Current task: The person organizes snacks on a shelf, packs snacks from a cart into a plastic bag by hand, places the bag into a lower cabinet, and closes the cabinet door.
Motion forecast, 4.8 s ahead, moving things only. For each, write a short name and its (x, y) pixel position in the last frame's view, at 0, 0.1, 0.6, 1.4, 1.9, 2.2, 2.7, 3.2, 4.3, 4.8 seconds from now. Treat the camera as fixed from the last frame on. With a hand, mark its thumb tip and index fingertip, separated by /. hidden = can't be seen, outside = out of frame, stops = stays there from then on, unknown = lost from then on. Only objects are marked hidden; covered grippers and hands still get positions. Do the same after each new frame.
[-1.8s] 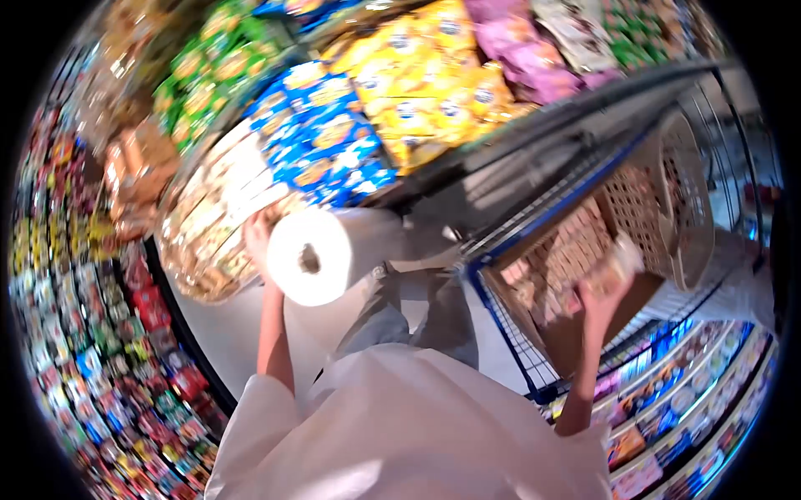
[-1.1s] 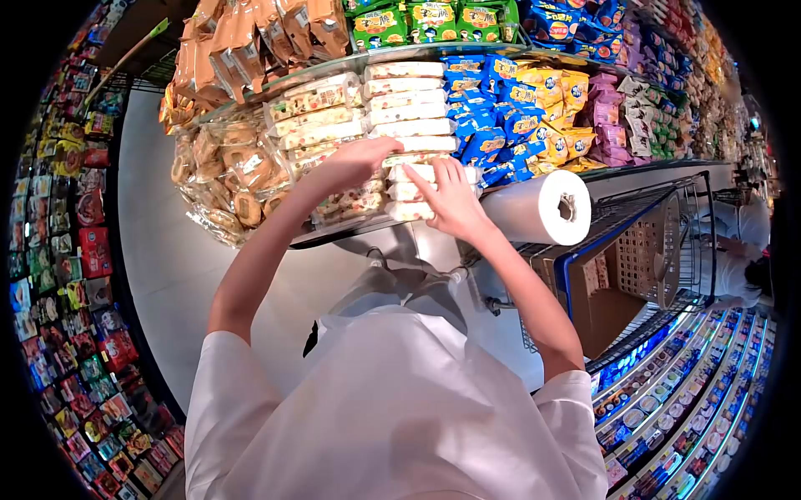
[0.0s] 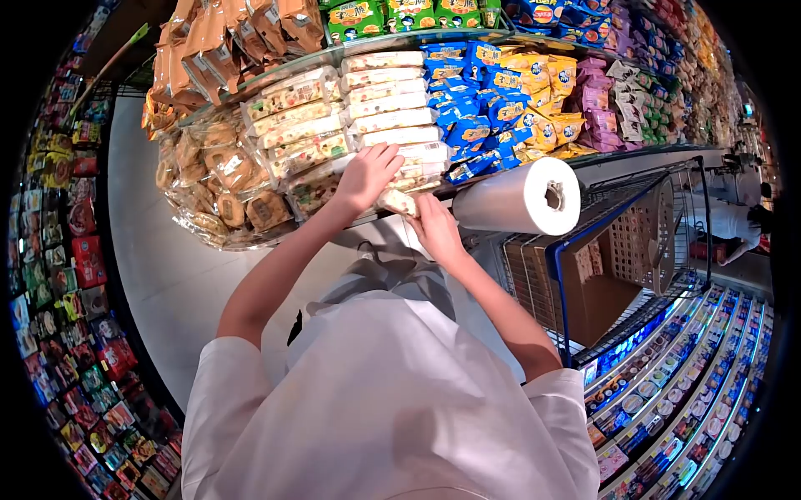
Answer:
stack of pink-and-white snack packs: (421, 169) (424, 166) (400, 179) (400, 179) (409, 166) stops
pink-and-white snack pack: (397, 201) (409, 198) (427, 186) (436, 179) (450, 212) (447, 205) (374, 70) (375, 78) (386, 73) (386, 73)
left hand: (391, 173)/(401, 160) (394, 170)/(404, 155) (399, 165)/(408, 149) (377, 191)/(399, 169) (424, 200)/(436, 170) (423, 179)/(424, 141) (412, 180)/(416, 131) (410, 180)/(412, 139) (505, 289)/(520, 291) (616, 304)/(627, 301)
right hand: (414, 218)/(415, 200) (410, 217)/(417, 198) (428, 189)/(433, 177) (443, 181)/(449, 166) (454, 214)/(452, 206) (451, 205)/(447, 197) (391, 77)/(381, 58) (395, 86)/(384, 58) (557, 319)/(562, 312) (585, 274)/(586, 274)

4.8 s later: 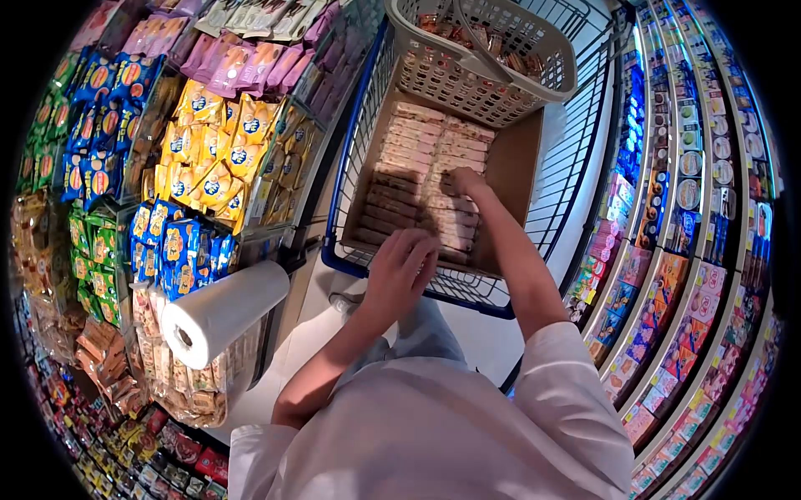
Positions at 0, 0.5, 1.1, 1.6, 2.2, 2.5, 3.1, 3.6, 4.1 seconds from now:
pink-and-white snack pack: hidden hidden (438, 123) (315, 297) (152, 371) (155, 306) (146, 324) (149, 316) (154, 316)
pink-and-white snack pack: hidden hidden (458, 161) (438, 231) (195, 386) (180, 318) (179, 303) (170, 306) (167, 314)
left hand: (426, 256)/(432, 242) (429, 132)/(426, 123) (429, 127)/(421, 117) (295, 348)/(290, 304) (152, 400)/(151, 386) (152, 330)/(152, 321) (153, 352)/(140, 348) (171, 336)/(149, 330) (167, 352)/(148, 347)
right hand: (450, 178)/(455, 173) (473, 135)/(475, 126) (469, 161)/(472, 162) (446, 287)/(444, 237) (159, 405)/(160, 393) (155, 335)/(158, 327) (158, 322)/(165, 306) (140, 322)/(130, 305) (156, 346)/(140, 333)

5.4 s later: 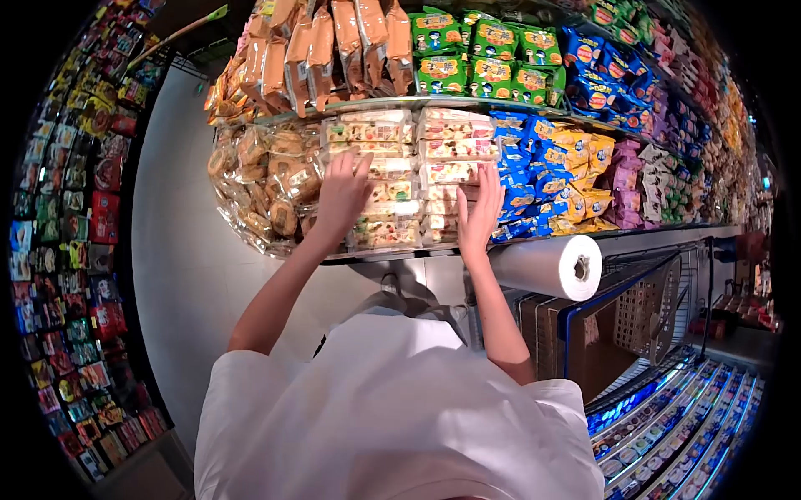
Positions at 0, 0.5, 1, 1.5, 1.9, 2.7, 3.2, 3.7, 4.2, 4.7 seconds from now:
left hand: (372, 183)/(372, 158) (572, 345)/(571, 349) (696, 391)/(686, 410) (588, 353)/(587, 347) (582, 346)/(579, 341) stops
right hand: (460, 191)/(483, 169) (485, 321)/(489, 313) (615, 362)/(614, 359) (551, 354)/(564, 338) (554, 305)/(560, 299) (572, 298)/(574, 294) (596, 313)/(598, 312) (586, 309)/(586, 309) (569, 303)/(568, 301) (559, 290)/(559, 290)

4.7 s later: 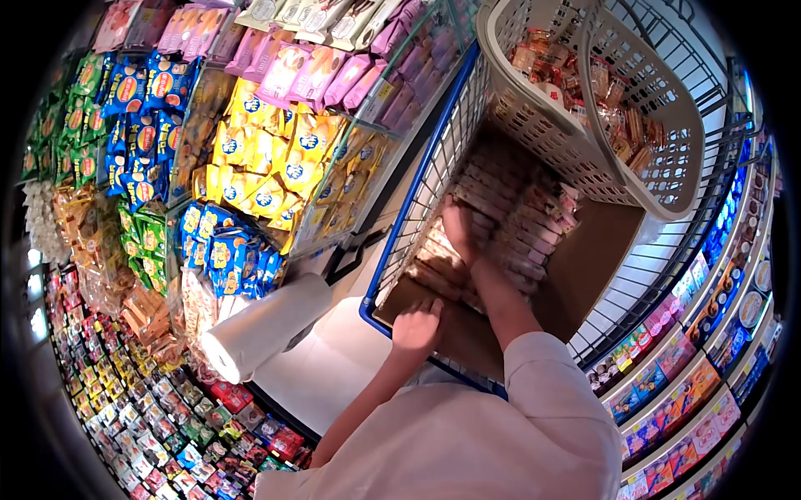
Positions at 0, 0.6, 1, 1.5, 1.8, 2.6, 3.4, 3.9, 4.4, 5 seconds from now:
clear plastic bag: hidden hidden hidden hidden hidden (641, 242) (428, 491) (370, 448) (361, 480) (353, 438)
left hand: (445, 313)/(435, 310) (450, 316)/(437, 310) (448, 321)/(442, 316) (387, 369)/(389, 361) (389, 380)/(388, 378) (387, 386)/(389, 384) (390, 495)/(368, 485) (351, 485)/(353, 485) (348, 492)/(345, 493) (362, 460)/(360, 457)
right hand: (447, 207)/(449, 205) (553, 243)/(558, 243) (478, 303)/(480, 285) (459, 351)/(468, 341) (422, 404)/(429, 395) (608, 253)/(619, 248) outside (417, 402)/(420, 404) (369, 464)/(361, 460) (388, 417)/(389, 413)

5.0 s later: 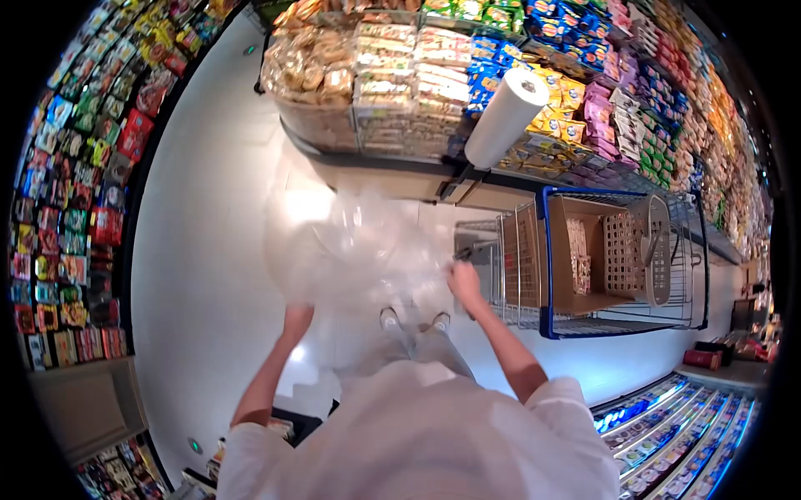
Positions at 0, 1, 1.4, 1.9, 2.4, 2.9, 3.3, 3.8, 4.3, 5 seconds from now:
clear plastic bag: (363, 250) (526, 241) (528, 231) (544, 213) (524, 225) (541, 226) (546, 220) (538, 234) (548, 222) (543, 196)
handful of pink-and-white snack packs: hidden (584, 262) (583, 269) (572, 240) hidden hidden hidden hidden hidden hidden
handful of pink-and-white snack packs: hidden hidden hidden hidden (586, 265) (589, 235) hidden hidden hidden hidden
bunch of pink-and-white snack packs: hidden (553, 272) (553, 272) (553, 272) (553, 272) (553, 272) (553, 272) (537, 279) (540, 281) (538, 228)
left hand: (312, 288)/(314, 282) (503, 214)/(500, 239) (514, 209)/(509, 227) (534, 197)/(528, 203) (500, 204)/(500, 214) (522, 210)/(517, 220) (530, 210)/(523, 217) (519, 215)/(514, 226) (530, 210)/(526, 220) (514, 179)/(514, 185)
right hand: (451, 262)/(449, 262) (578, 262)/(595, 259) (569, 269)/(588, 257) (570, 224)/(567, 234) (585, 259)/(590, 261) (591, 248)/(591, 249) (584, 231)/(576, 232) (535, 278)/(552, 267) (538, 282)/(552, 269) (544, 207)/(523, 216)

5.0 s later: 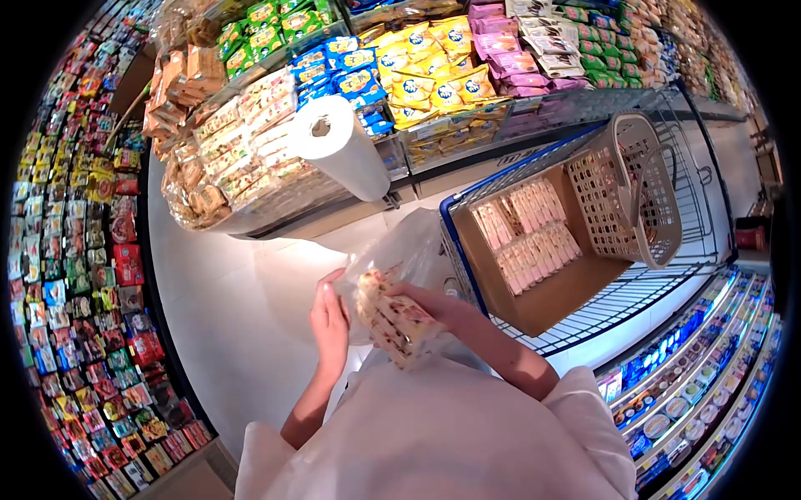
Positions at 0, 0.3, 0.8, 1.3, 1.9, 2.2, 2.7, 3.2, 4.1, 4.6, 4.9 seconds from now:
clear plastic bag: (394, 269) (384, 291) (420, 275) (432, 279) (423, 279) (395, 294) (366, 303) (429, 309) (423, 282) (390, 317) (391, 312)
bunch of pink-and-white snack packs: (396, 317) (378, 305) hidden hidden hidden hidden hidden hidden hidden hidden hidden
bunch of pink-and-white snack packs: (496, 222) (496, 222) (487, 225) (493, 230) (543, 228) (449, 308) hidden hidden hidden hidden hidden
bunch of pink-and-white snack packs: hidden hidden hidden hidden hidden hidden hidden (495, 223) (504, 217) (468, 322) hidden
left hand: (333, 288)/(350, 279) (350, 302)/(361, 296) (368, 287)/(379, 292) (386, 290)/(395, 295) (381, 282)/(388, 282) (364, 288)/(371, 280) (365, 322)/(371, 309) (391, 316)/(395, 315) (397, 302)/(399, 299) (385, 305)/(389, 298) (393, 325)/(399, 313)
right hand: (390, 295)/(372, 312) (375, 295)/(368, 297) (486, 228)/(500, 207) (478, 230)/(496, 207) (545, 212)/(549, 205) (449, 303)/(428, 285) (391, 307)/(390, 316) (498, 228)/(507, 217) (499, 220)/(520, 198) (474, 304)/(458, 293) (408, 295)/(401, 299)

